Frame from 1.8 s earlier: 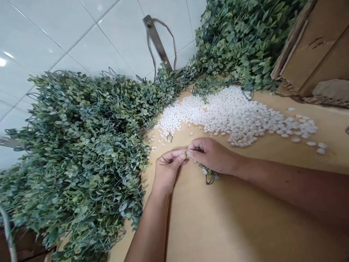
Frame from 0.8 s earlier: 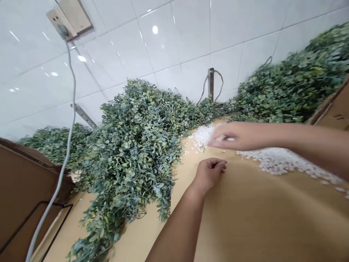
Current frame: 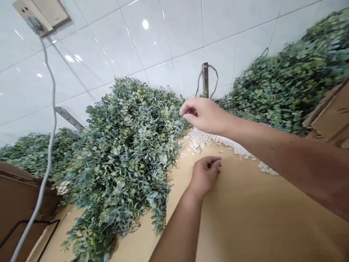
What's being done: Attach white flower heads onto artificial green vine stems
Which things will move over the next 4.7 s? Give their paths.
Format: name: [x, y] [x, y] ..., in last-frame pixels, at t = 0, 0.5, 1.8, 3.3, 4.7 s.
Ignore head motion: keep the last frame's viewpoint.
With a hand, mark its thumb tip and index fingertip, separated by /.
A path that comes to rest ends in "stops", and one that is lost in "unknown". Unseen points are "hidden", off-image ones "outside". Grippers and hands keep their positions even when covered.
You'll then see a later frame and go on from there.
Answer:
green vine sprig with looped stem: hidden [240, 178] [233, 174] [234, 169] [235, 171]
left hand: [219, 162]/[222, 160] [221, 162]/[218, 158] [213, 154]/[213, 154] [234, 159]/[226, 157] [232, 158]/[224, 156]
right hand: [185, 115]/[180, 117] [253, 169]/[248, 166] [232, 164]/[234, 169] [232, 159]/[233, 164] [230, 161]/[232, 167]

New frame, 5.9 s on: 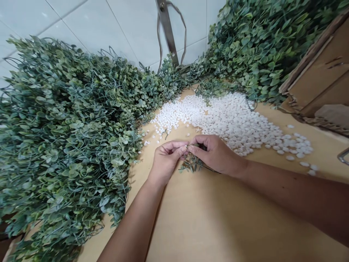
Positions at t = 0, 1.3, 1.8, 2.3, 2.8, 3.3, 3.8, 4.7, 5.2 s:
green vine sprig with looped stem: [193, 161] [189, 163] [189, 163] [192, 164] [191, 167] stops
white flower head: [184, 148] [177, 150] [174, 152] [178, 164] [178, 173] stops
left hand: [192, 147]/[187, 145] [189, 149]/[185, 147] [185, 151]/[186, 149] [182, 141]/[179, 135] [186, 135]/[191, 135] [188, 156]/[185, 150] [184, 156]/[181, 151] [186, 157]/[182, 154] [185, 155]/[184, 154]
right hand: [189, 148]/[193, 155] [196, 127]/[192, 146] [183, 154]/[186, 157] [188, 151]/[200, 159] [190, 155]/[201, 162] [188, 154]/[194, 164] stops

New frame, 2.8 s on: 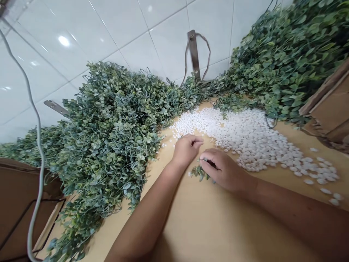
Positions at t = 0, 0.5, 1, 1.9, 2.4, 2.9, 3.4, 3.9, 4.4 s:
left hand: [200, 143]/[204, 144] [200, 160]/[198, 156] [197, 160]/[194, 156] [198, 161]/[195, 159] [197, 159]/[196, 159] [200, 160]/[197, 159] stops
right hand: [202, 161]/[211, 168] [200, 160]/[205, 170] [200, 161]/[203, 170] [201, 161]/[203, 168] [201, 161]/[205, 169] [201, 160]/[203, 168] [200, 160]/[201, 168] [200, 160]/[202, 169] [200, 162]/[204, 171]

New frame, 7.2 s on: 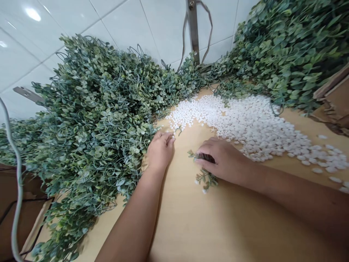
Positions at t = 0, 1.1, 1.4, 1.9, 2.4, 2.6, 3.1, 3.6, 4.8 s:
green vine sprig with looped stem: [204, 171] [205, 155] stops
white flower head: [196, 181] [192, 159] [192, 158] [192, 158] [193, 157] [193, 157] [192, 158] hidden hidden
left hand: [173, 139]/[175, 136] [198, 145]/[195, 141] [201, 147]/[198, 143] [201, 147]/[198, 144] [202, 146]/[199, 143] [202, 147]/[198, 143] [203, 147]/[200, 144] [204, 146]/[202, 143] [203, 143]/[199, 144]
right hand: [198, 160]/[200, 162] [200, 146]/[202, 151] [202, 144]/[202, 149] [202, 145]/[204, 151] [203, 145]/[204, 150] [204, 145]/[203, 150] [203, 145]/[202, 150] [203, 147]/[201, 151] [202, 144]/[203, 149]

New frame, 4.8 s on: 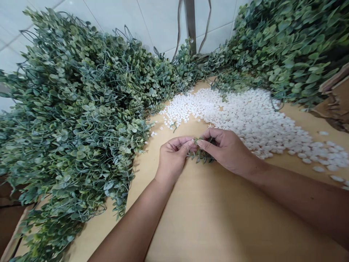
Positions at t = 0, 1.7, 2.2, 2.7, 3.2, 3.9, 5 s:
green leafy vine sprig: hidden hidden [114, 137] [196, 175] [222, 159] [212, 163] [219, 162]
small pale green vine sprig: hidden hidden hidden [158, 146] [158, 146] [148, 136] hidden
left hand: [199, 141]/[196, 142] [200, 146]/[206, 146] unknown

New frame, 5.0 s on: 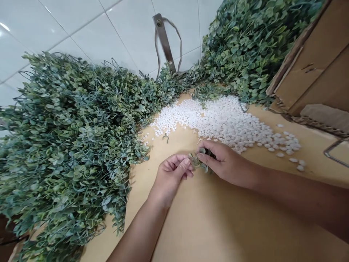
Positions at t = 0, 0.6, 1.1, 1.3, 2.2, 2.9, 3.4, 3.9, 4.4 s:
green leafy vine sprig: [201, 162] [202, 167] [204, 173] [204, 173] [204, 173] [204, 173] [203, 175] [206, 168] [202, 171]
white flower head: hidden [189, 157] [188, 157] [188, 157] [189, 156] [190, 158] [192, 157] [193, 145] [189, 156]
left hand: [196, 160]/[192, 162] [193, 158]/[191, 158] [193, 158]/[192, 155] [193, 158]/[191, 155] [194, 157]/[191, 154] [196, 158]/[192, 155] [199, 157]/[193, 155] [189, 152]/[187, 147] [198, 160]/[199, 164]
right hand: [198, 154]/[200, 160] [195, 160]/[198, 166] [194, 160]/[194, 168] [195, 160]/[195, 168] [197, 158]/[199, 166] [198, 158]/[200, 166] [198, 158]/[198, 166] [196, 148]/[195, 155] [196, 156]/[189, 163]

